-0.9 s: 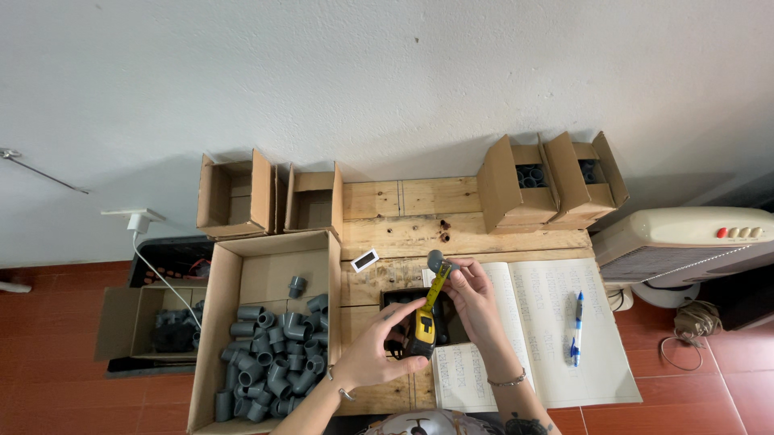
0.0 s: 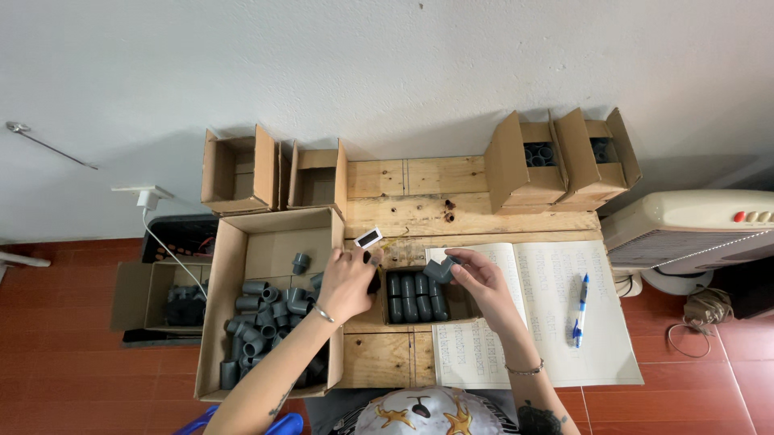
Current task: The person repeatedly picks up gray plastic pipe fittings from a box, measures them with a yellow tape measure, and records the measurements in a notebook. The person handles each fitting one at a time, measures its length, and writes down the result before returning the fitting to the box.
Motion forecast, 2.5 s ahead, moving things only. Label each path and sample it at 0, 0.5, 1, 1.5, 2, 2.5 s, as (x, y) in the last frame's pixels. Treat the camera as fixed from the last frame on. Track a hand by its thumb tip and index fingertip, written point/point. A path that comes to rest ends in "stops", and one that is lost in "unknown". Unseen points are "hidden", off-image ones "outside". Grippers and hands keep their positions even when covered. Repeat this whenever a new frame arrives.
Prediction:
gray plastic pipe fitting: (439, 269) (455, 290) (456, 298) (457, 306) stops
blue and white pen: (580, 311) (580, 311) (580, 311) (585, 294) (622, 341) (634, 368)
left hand: (364, 292)/(377, 260) (363, 281)/(379, 246) (422, 323)/(414, 272) stops
right hand: (453, 267)/(449, 252) (457, 289)/(455, 280) (460, 297)/(461, 303) (576, 294)/(593, 276) (616, 335)/(623, 332) (610, 345)/(608, 365)

